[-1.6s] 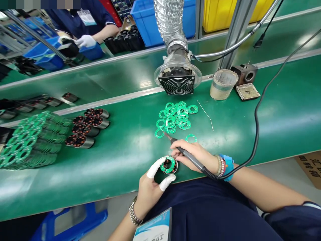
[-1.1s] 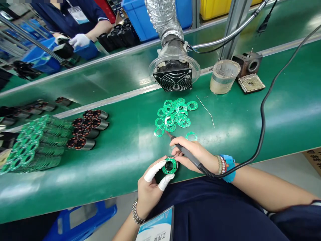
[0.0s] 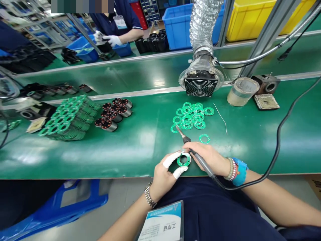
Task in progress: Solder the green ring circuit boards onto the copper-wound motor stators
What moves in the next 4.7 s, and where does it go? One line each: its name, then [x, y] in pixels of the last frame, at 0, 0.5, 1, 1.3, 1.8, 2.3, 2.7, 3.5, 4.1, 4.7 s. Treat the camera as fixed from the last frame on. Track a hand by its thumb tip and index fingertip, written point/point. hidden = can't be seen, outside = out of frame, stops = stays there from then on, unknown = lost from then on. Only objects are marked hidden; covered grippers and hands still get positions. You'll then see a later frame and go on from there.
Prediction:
soldering iron: [197, 156] [197, 158] [196, 157] [191, 156] [190, 160] [212, 169] [210, 168] [195, 158] [191, 163] [202, 161]
left hand: [185, 167]/[181, 154] [177, 168]/[177, 165] [177, 160]/[178, 161] [180, 159]/[177, 160] [177, 158]/[177, 159] [177, 159]/[177, 159] [177, 159]/[176, 159] [175, 157]/[175, 156] [182, 164]/[179, 164] [178, 161]/[177, 164]
right hand: [191, 155]/[183, 151] [185, 165]/[180, 153] [186, 165]/[181, 152] [182, 156]/[176, 154] [183, 157]/[175, 155] [198, 166]/[187, 160] [196, 166]/[187, 162] [185, 164]/[179, 153] [183, 160]/[174, 158] [189, 157]/[184, 152]

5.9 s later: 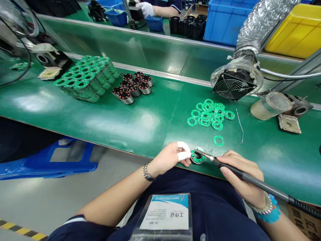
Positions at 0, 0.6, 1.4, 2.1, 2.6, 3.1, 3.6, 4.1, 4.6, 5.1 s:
soldering iron: [240, 174] [217, 161] [218, 165] [211, 164] [247, 180] [243, 182] [253, 180] [300, 130] [218, 165] [216, 167]
left hand: [193, 155]/[190, 157] [191, 166]/[191, 162] [195, 161]/[195, 161] [198, 158]/[195, 158] [196, 158]/[193, 159] [194, 158]/[192, 159] [195, 158]/[192, 159] [196, 159]/[192, 160] [197, 160]/[192, 159] [193, 161]/[190, 158]
right hand: [222, 168]/[216, 162] [203, 161]/[202, 148] [204, 162]/[204, 149] [201, 157]/[196, 151] [226, 173]/[220, 165] [223, 173]/[215, 168] [232, 173]/[225, 167] [290, 122]/[289, 114] [202, 164]/[205, 152] [202, 165]/[203, 154]

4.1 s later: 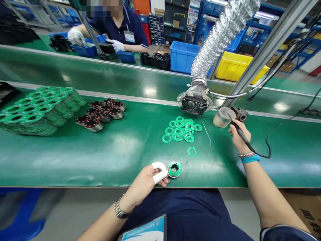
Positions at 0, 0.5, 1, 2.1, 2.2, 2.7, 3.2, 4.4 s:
soldering iron: [239, 131] [189, 173] stops
left hand: [171, 172]/[167, 174] [170, 173]/[167, 174] [168, 175]/[166, 173] [166, 176]/[167, 180] [168, 174]/[167, 181] [164, 177]/[168, 175] [164, 185]/[172, 177] [169, 173]/[169, 174]
right hand: [233, 127]/[232, 121] [177, 176]/[177, 164] stops

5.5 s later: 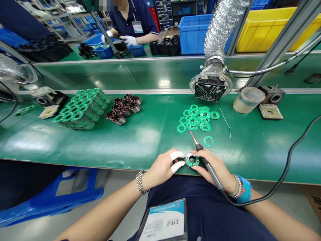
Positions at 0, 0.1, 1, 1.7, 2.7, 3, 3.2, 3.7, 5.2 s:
soldering iron: [208, 166] [208, 166] [208, 167] [204, 167] [206, 168] [206, 168] [206, 167] [206, 168] [230, 143]
green ring circuit board: [193, 160] [193, 160] [194, 160] [192, 159] [191, 160] [192, 160] [192, 160] [192, 159] [181, 134]
copper-wound motor stator: [192, 162] [192, 162] [194, 162] [191, 162] [191, 162] [191, 162] [192, 162] [192, 162] [182, 137]
left hand: [185, 162]/[186, 160] [183, 163]/[186, 160] [189, 160]/[186, 163] [187, 161]/[184, 163] [181, 168]/[183, 167] [185, 163]/[184, 171] [181, 167]/[184, 163] [186, 163]/[184, 169] [189, 145]/[186, 137]
right hand: [195, 167]/[193, 156] [195, 167]/[193, 156] [196, 167]/[193, 157] [192, 167]/[192, 156] [192, 168]/[193, 156] [192, 167]/[193, 156] [192, 168]/[193, 156] [192, 168]/[193, 156] [215, 143]/[220, 132]

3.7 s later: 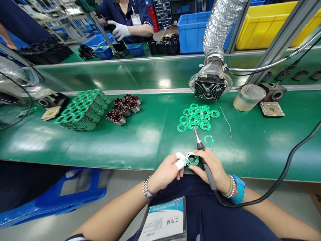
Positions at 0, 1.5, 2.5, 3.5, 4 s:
soldering iron: [206, 167] [230, 141] [219, 144] [217, 152] [209, 155]
green ring circuit board: [192, 159] [175, 125] [139, 81] stops
copper-wound motor stator: [191, 161] [176, 128] [140, 84] stops
copper-wound motor stator: hidden hidden [127, 102] [166, 150] [174, 149]
green ring circuit board: [209, 140] [209, 140] [208, 141] [202, 148] [200, 152]
left hand: [186, 162]/[185, 168] [189, 145]/[186, 136] [136, 104]/[127, 93] [161, 158]/[166, 142] [180, 154]/[174, 142]
right hand: [193, 167]/[193, 155] [215, 142]/[219, 131] [211, 145]/[207, 135] [213, 153]/[205, 146] [203, 156]/[197, 149]

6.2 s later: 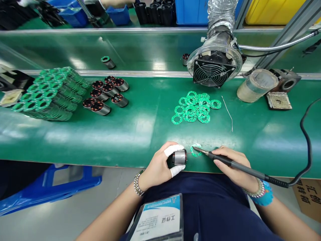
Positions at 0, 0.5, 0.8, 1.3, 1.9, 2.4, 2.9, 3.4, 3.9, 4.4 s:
soldering iron: [231, 163] [231, 162] [232, 161] [231, 161] [231, 162] [233, 162] [294, 108] [226, 156] [226, 149] [218, 150]
copper-wound motor stator: [179, 157] [179, 157] [179, 156] [180, 156] [180, 156] [179, 157] [181, 156] [183, 151] stops
green ring circuit board: [197, 150] [197, 150] [197, 150] [197, 150] [197, 150] [197, 150] [197, 150] [205, 144] [203, 146] [198, 144]
right hand: [215, 160]/[212, 155] [216, 158]/[212, 153] [216, 159]/[213, 155] [216, 159]/[212, 156] [215, 160]/[212, 156] [218, 160]/[215, 156] [279, 101]/[272, 91] [216, 154]/[209, 148] [205, 146]/[209, 133] [199, 155]/[203, 135]

